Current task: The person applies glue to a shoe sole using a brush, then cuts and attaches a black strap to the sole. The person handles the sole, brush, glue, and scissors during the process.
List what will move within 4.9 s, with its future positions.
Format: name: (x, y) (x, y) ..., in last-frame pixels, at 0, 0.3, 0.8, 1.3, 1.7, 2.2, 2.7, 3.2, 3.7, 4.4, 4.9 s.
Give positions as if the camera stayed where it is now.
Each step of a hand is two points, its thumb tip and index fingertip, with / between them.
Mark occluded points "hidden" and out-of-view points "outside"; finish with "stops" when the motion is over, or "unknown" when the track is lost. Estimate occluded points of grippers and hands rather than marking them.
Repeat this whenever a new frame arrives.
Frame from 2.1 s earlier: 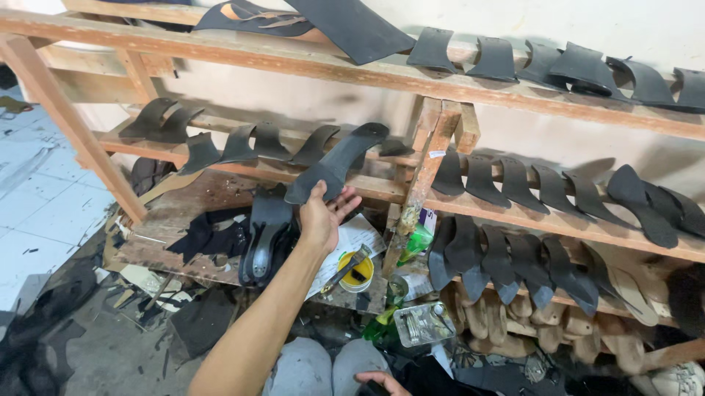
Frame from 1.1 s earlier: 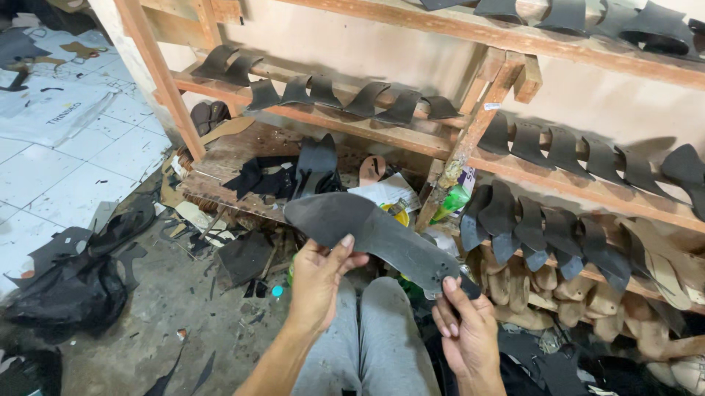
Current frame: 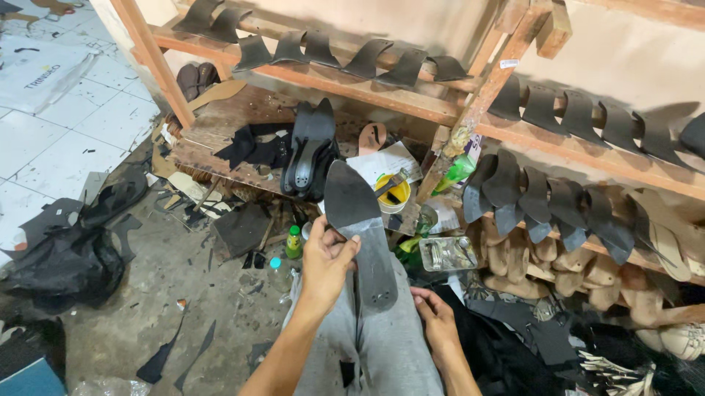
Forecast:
black pointed shoe sole: (361, 234) (323, 246) (333, 287) (328, 291) (341, 292) (359, 291) (359, 291) (359, 291) (359, 291) (359, 291) (370, 285)
glue brush with yellow-tipped handle: (387, 187) (387, 187) (387, 187) (387, 187) (387, 187) (387, 187) (379, 176) (383, 162) (407, 163) (407, 175) (383, 176)
small cup of yellow glue: (391, 194) (391, 194) (391, 194) (391, 194) (391, 194) (391, 194) (379, 183) (380, 185) (378, 182) (376, 179) (375, 174)
short black strap: hidden hidden hidden hidden (447, 293) (416, 310) (375, 332) stops
left hand: (357, 240)/(344, 217) (316, 235)/(309, 218) (336, 277)/(331, 238) (332, 267)/(333, 240) (344, 281)/(343, 241) (361, 260)/(369, 231) (382, 208)/(373, 149) (383, 204)/(377, 162) (381, 199)/(372, 166) (382, 206)/(360, 155) (360, 288)/(351, 269)
right hand: (416, 300)/(409, 293) (406, 308)/(396, 307) (437, 292)/(431, 287) (388, 300)/(404, 284) (441, 292)/(445, 284) (374, 363)/(369, 354) (382, 179)/(379, 175) (388, 169)/(385, 159) (400, 160)/(396, 156) (396, 175)/(401, 167) (380, 183)/(383, 175)

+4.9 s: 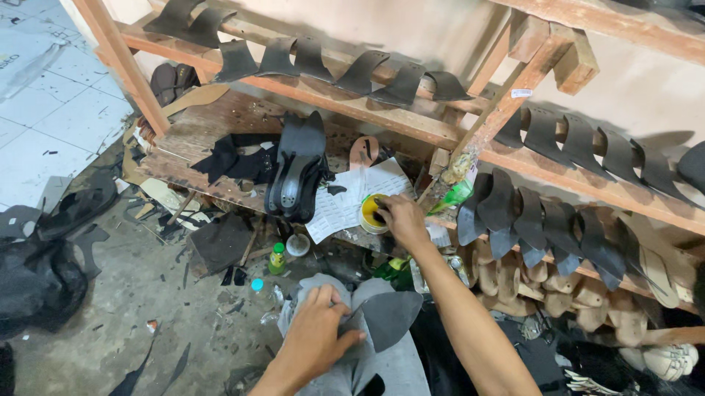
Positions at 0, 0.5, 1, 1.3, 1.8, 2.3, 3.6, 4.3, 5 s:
black pointed shoe sole: (366, 328) (350, 287) (364, 262) (350, 240) (341, 234) (342, 242) (340, 266) (329, 255) (321, 251)
glue brush with yellow-tipped handle: (382, 205) (419, 206) (465, 192) (505, 179) (436, 222) (442, 216) (371, 258) (377, 254) (406, 200)
left hand: (358, 338)/(348, 314) (350, 301)/(348, 279) (363, 273)/(364, 248) (353, 255)/(344, 222) (345, 254)/(332, 215) (348, 264)/(334, 223) (347, 287)/(347, 223) (331, 283)/(333, 225) (323, 265)/(325, 226)
right hand: (379, 212)/(382, 203) (406, 214)/(406, 204) (409, 214)/(414, 211) (473, 186)/(475, 170) (410, 229)/(413, 217) (413, 221)/(415, 209) (356, 260)/(357, 244) (378, 255)/(367, 231) (392, 220)/(393, 211)

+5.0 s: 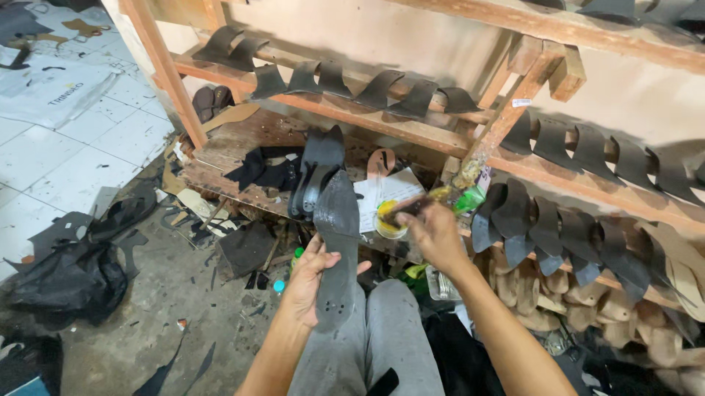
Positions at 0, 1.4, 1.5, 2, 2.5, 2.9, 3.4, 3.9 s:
black pointed shoe sole: (338, 249) (372, 250) (367, 248) (343, 236) (354, 230) (332, 227) (338, 238) (346, 247)
glue brush with yellow-tipped handle: (416, 202) (408, 207) (405, 210) (368, 291) (395, 220) (426, 224) (400, 217) (417, 207)
left hand: (339, 258)/(341, 224) (356, 249)/(363, 217) (351, 244)/(357, 213) (327, 232)/(328, 205) (340, 230)/(342, 198) (318, 232)/(321, 207) (323, 239)/(324, 212) (331, 244)/(342, 222)
right hand: (403, 221)/(405, 213) (391, 220)/(388, 212) (387, 225)/(384, 219) (360, 304)/(356, 292) (383, 234)/(381, 225) (404, 241)/(402, 231) (397, 218)/(399, 211) (415, 222)/(423, 219)

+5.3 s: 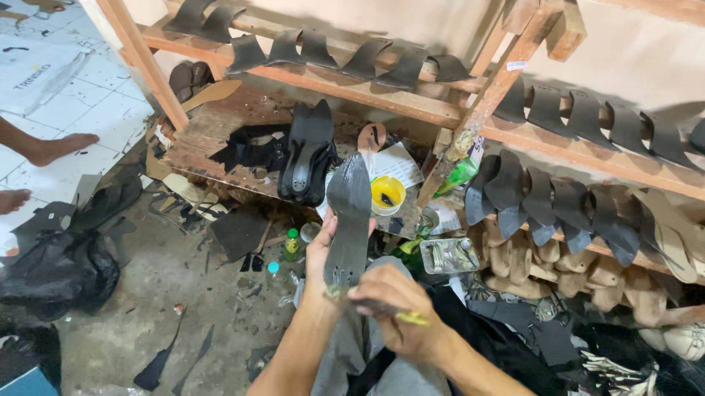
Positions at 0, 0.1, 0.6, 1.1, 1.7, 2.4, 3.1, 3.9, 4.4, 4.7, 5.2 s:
black pointed shoe sole: (349, 223) (350, 224) (370, 254) (363, 260) (369, 272) (370, 284) (375, 267) (459, 255) (499, 266) (513, 282) (499, 275)
glue brush with yellow-tipped handle: (380, 307) (403, 262) (407, 253) (398, 261) (415, 246) (439, 216) (419, 240) (522, 280) (556, 316) (598, 324) (588, 336)
left hand: (335, 219)/(341, 194) (334, 220)/(341, 195) (354, 248)/(365, 216) (350, 257)/(358, 226) (352, 268)/(360, 238) (355, 274)/(366, 244) (357, 262)/(371, 229) (441, 247)/(465, 229) (479, 258)/(495, 261) (498, 271)/(521, 270) (485, 266)/(505, 271)
right hand: (360, 298)/(356, 289) (386, 264)/(384, 254) (396, 255)/(397, 244) (390, 258)/(385, 243) (404, 239)/(398, 225) (431, 212)/(430, 193) (402, 261)/(418, 223) (532, 283)/(539, 252) (569, 327)/(592, 300) (603, 338)/(629, 313) (592, 352)/(619, 327)

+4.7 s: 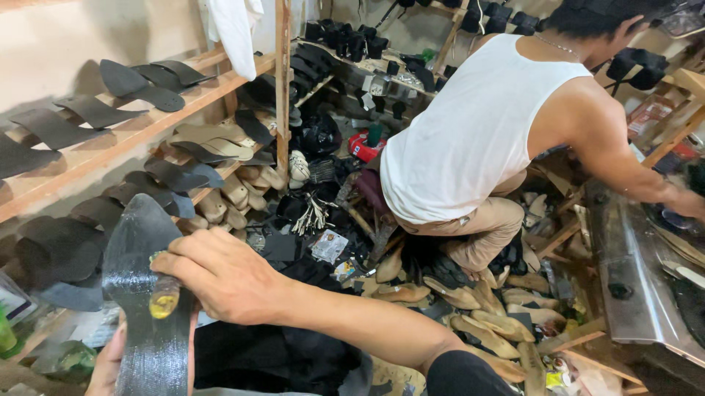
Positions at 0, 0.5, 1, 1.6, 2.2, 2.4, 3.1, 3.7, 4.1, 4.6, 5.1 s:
black pointed shoe sole: (149, 310) (145, 315) (142, 317) (135, 321) (143, 319) (140, 323) (126, 331) (120, 338) (108, 348) (103, 353) (120, 352)
glue brush with yellow-tipped handle: (164, 291) (173, 305) (168, 310) (159, 299) (175, 294) (170, 281) (154, 297) (179, 281) (202, 262) (191, 275) (199, 277)
left hand: (122, 327)/(142, 295) (121, 331)/(146, 305) (109, 340)/(138, 305) (105, 343)/(129, 301) (112, 352)/(134, 306) (116, 352)/(125, 302) (103, 353)/(120, 308) (86, 369)/(100, 307) (72, 366)/(96, 317) (79, 354)/(112, 315) (96, 352)/(129, 307)
right hand: (185, 288)/(157, 266) (195, 301)/(168, 279) (195, 310)/(166, 290) (180, 321)/(177, 301) (187, 311)/(181, 291) (187, 307)/(188, 293) (165, 322)/(168, 308) (179, 307)/(174, 301) (197, 273)/(176, 272) (188, 284)/(167, 286) (199, 285)/(178, 286)

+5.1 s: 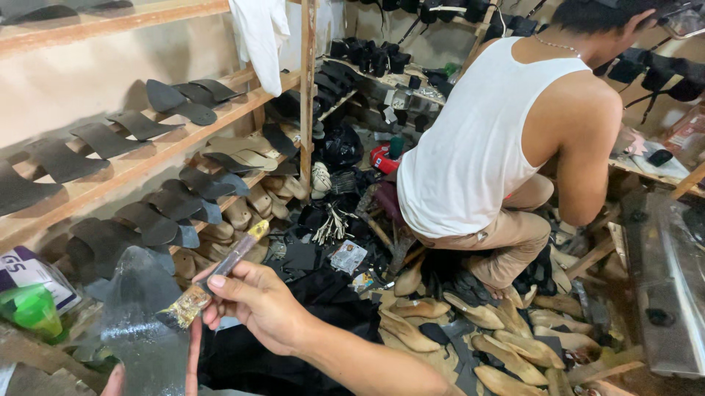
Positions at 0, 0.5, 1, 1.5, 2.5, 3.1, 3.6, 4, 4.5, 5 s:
black pointed shoe sole: (146, 341) (153, 343) (144, 352) (143, 364) (113, 359) (108, 344) (102, 349) (122, 342) (146, 320) (121, 372)
glue brush with yellow-tipped handle: (218, 274) (226, 282) (261, 233) (189, 304) hidden hidden outside (203, 395) (225, 371) (203, 271)
left hand: (126, 338)/(157, 300) (133, 344)/(161, 310) (106, 358)/(120, 321) (107, 377)/(116, 335) (77, 372)/(111, 332) (77, 355)/(90, 319) (63, 360)/(84, 324) (92, 342)/(123, 308) (114, 327)/(114, 314) (82, 383)/(80, 335)
right hand: (218, 281)/(199, 282) (219, 293)/(205, 285) (235, 249)/(230, 242) (172, 329)/(164, 319) outside outside outside outside (198, 381)/(184, 373) (173, 295)/(162, 286)

